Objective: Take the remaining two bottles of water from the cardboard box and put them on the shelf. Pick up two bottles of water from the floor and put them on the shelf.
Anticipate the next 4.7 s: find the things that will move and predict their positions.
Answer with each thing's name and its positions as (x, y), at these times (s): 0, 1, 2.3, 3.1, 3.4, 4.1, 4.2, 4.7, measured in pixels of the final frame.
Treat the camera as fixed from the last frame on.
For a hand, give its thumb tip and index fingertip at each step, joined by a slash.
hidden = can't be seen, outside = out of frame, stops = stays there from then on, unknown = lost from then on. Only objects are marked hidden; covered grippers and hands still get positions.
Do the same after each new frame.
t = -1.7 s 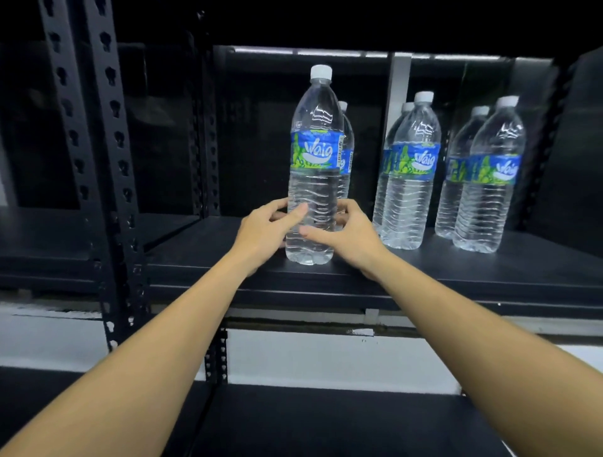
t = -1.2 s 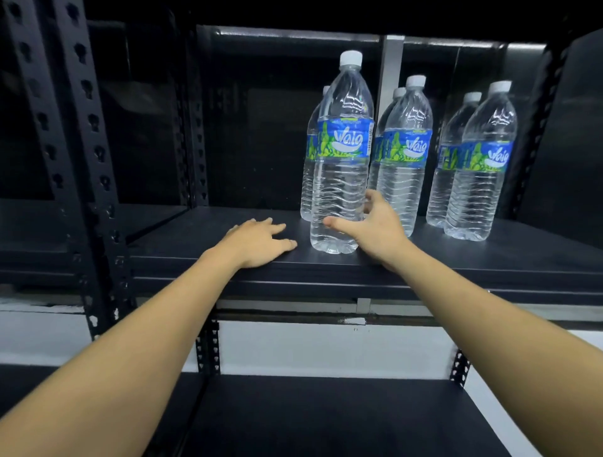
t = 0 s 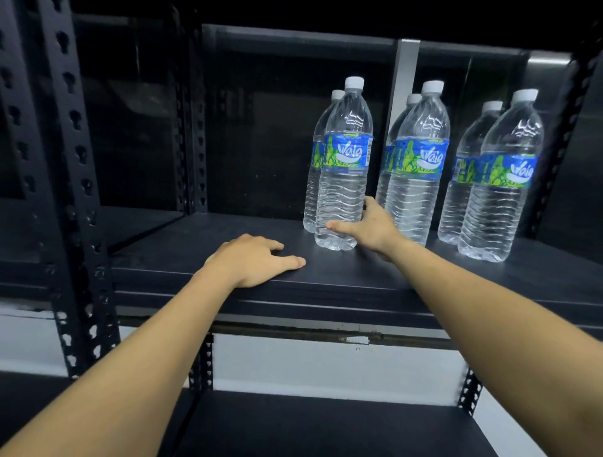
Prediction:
left hand: (305, 256)/(283, 245) (307, 257)/(284, 246) (310, 260)/(293, 239) outside outside outside outside outside
right hand: (323, 223)/(349, 206) (319, 223)/(341, 204) (366, 258)/(380, 228) outside outside outside outside outside

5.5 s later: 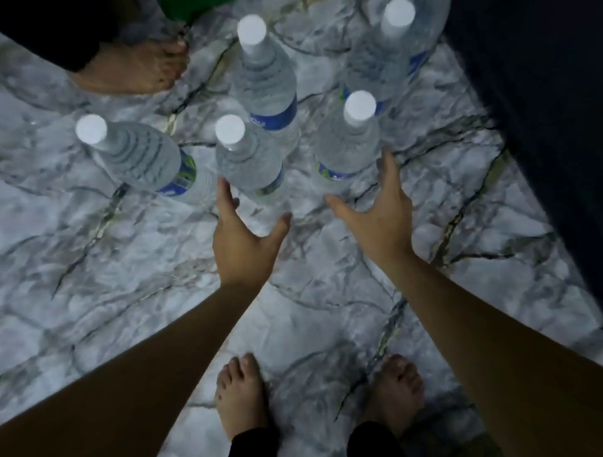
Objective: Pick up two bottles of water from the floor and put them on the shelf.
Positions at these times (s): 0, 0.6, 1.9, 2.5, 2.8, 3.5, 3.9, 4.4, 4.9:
clear water bottle with blue label: (253, 165) (252, 157) (356, 84) hidden hidden hidden hidden hidden hidden
clear water bottle with blue label: (345, 149) (348, 142) (472, 136) hidden hidden hidden hidden hidden hidden
left hand: (289, 213)/(222, 174) (287, 180)/(224, 151) (371, 162)/(321, 56) unknown
right hand: (329, 195)/(385, 148) (303, 164)/(368, 136) (406, 140)/(527, 100) unknown

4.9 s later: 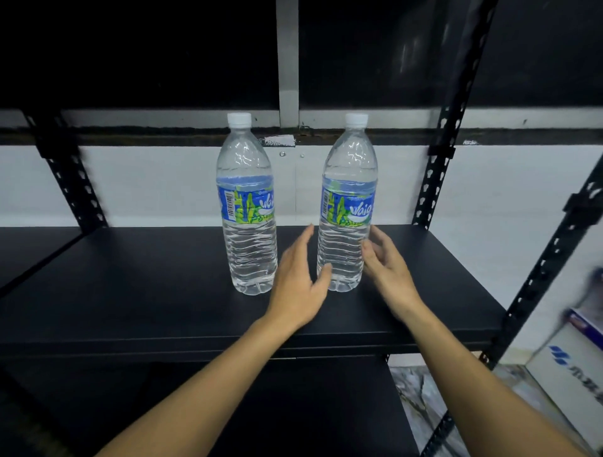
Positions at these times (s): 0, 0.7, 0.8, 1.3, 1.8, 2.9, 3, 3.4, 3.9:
clear water bottle with blue label: (347, 205) (351, 203) (351, 204) (360, 192) (368, 179) stops
left hand: (329, 265)/(308, 225) (324, 271)/(323, 238) (326, 284)/(314, 258) (337, 293)/(316, 266) (338, 292)/(316, 264) (335, 285)/(320, 261) (327, 281)/(320, 260) (234, 242)/(202, 221) (262, 255)/(232, 226)
right hand: (357, 244)/(363, 228) (333, 273)/(362, 234) (331, 271)/(360, 230) (342, 253)/(367, 222) (353, 232)/(372, 209) (354, 258)/(376, 226) (352, 260)/(373, 225) (300, 259)/(315, 228) (270, 261)/(268, 237)

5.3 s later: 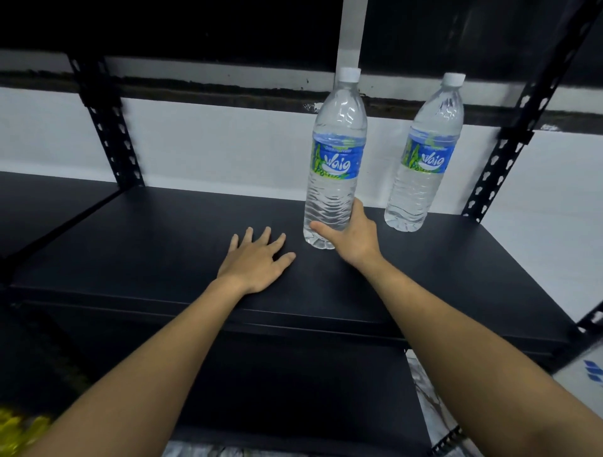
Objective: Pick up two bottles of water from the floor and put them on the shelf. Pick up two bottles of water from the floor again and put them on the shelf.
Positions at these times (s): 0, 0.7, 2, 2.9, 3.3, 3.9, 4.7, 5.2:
clear water bottle with blue label: (335, 162) (339, 149) (349, 149) stops
left hand: (292, 251)/(284, 232) (293, 250)/(284, 231) (279, 303)/(271, 283) outside outside outside outside outside
right hand: (313, 224)/(342, 200) (318, 207)/(344, 187) (332, 293)/(343, 264) outside outside outside outside outside

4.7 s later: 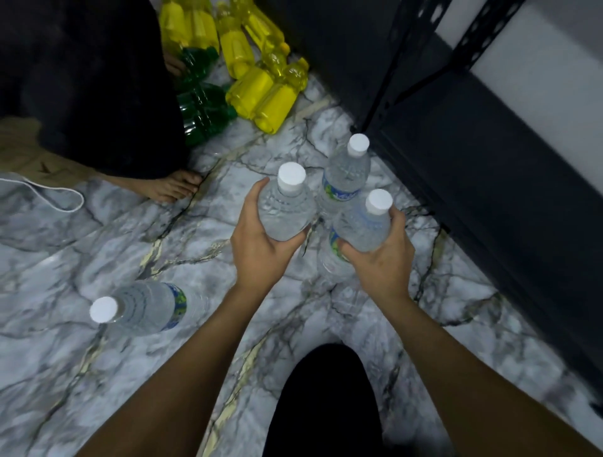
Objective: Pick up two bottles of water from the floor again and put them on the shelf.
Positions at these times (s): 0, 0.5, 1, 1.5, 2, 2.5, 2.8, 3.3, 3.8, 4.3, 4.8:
clear water bottle with blue label: (285, 207) (541, 136) hidden hidden hidden hidden hidden hidden hidden hidden hidden
clear water bottle with blue label: (356, 234) outside hidden hidden hidden hidden hidden hidden hidden hidden hidden
left hand: (307, 222)/(261, 181) outside unknown
right hand: (338, 239)/(379, 207) outside unknown

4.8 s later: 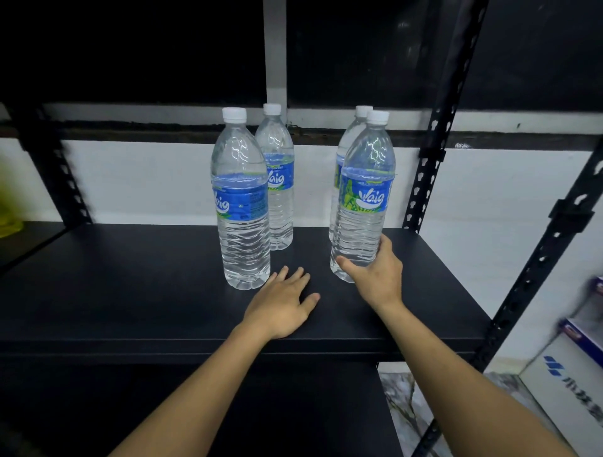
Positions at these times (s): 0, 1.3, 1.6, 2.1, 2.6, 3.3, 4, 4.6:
clear water bottle with blue label: (241, 201) (241, 201) (241, 201) (240, 201) (251, 202) (256, 201) (264, 194) (264, 193)
left hand: (317, 291)/(309, 269) (317, 289)/(313, 266) (241, 265)/(242, 250) (217, 282)/(212, 266) stops
right hand: (338, 257)/(368, 234) (343, 252)/(396, 218) (337, 259)/(375, 225) (212, 247)/(264, 214) (233, 256)/(271, 214) (242, 266)/(276, 226) (252, 255)/(273, 220) (254, 255)/(275, 221)

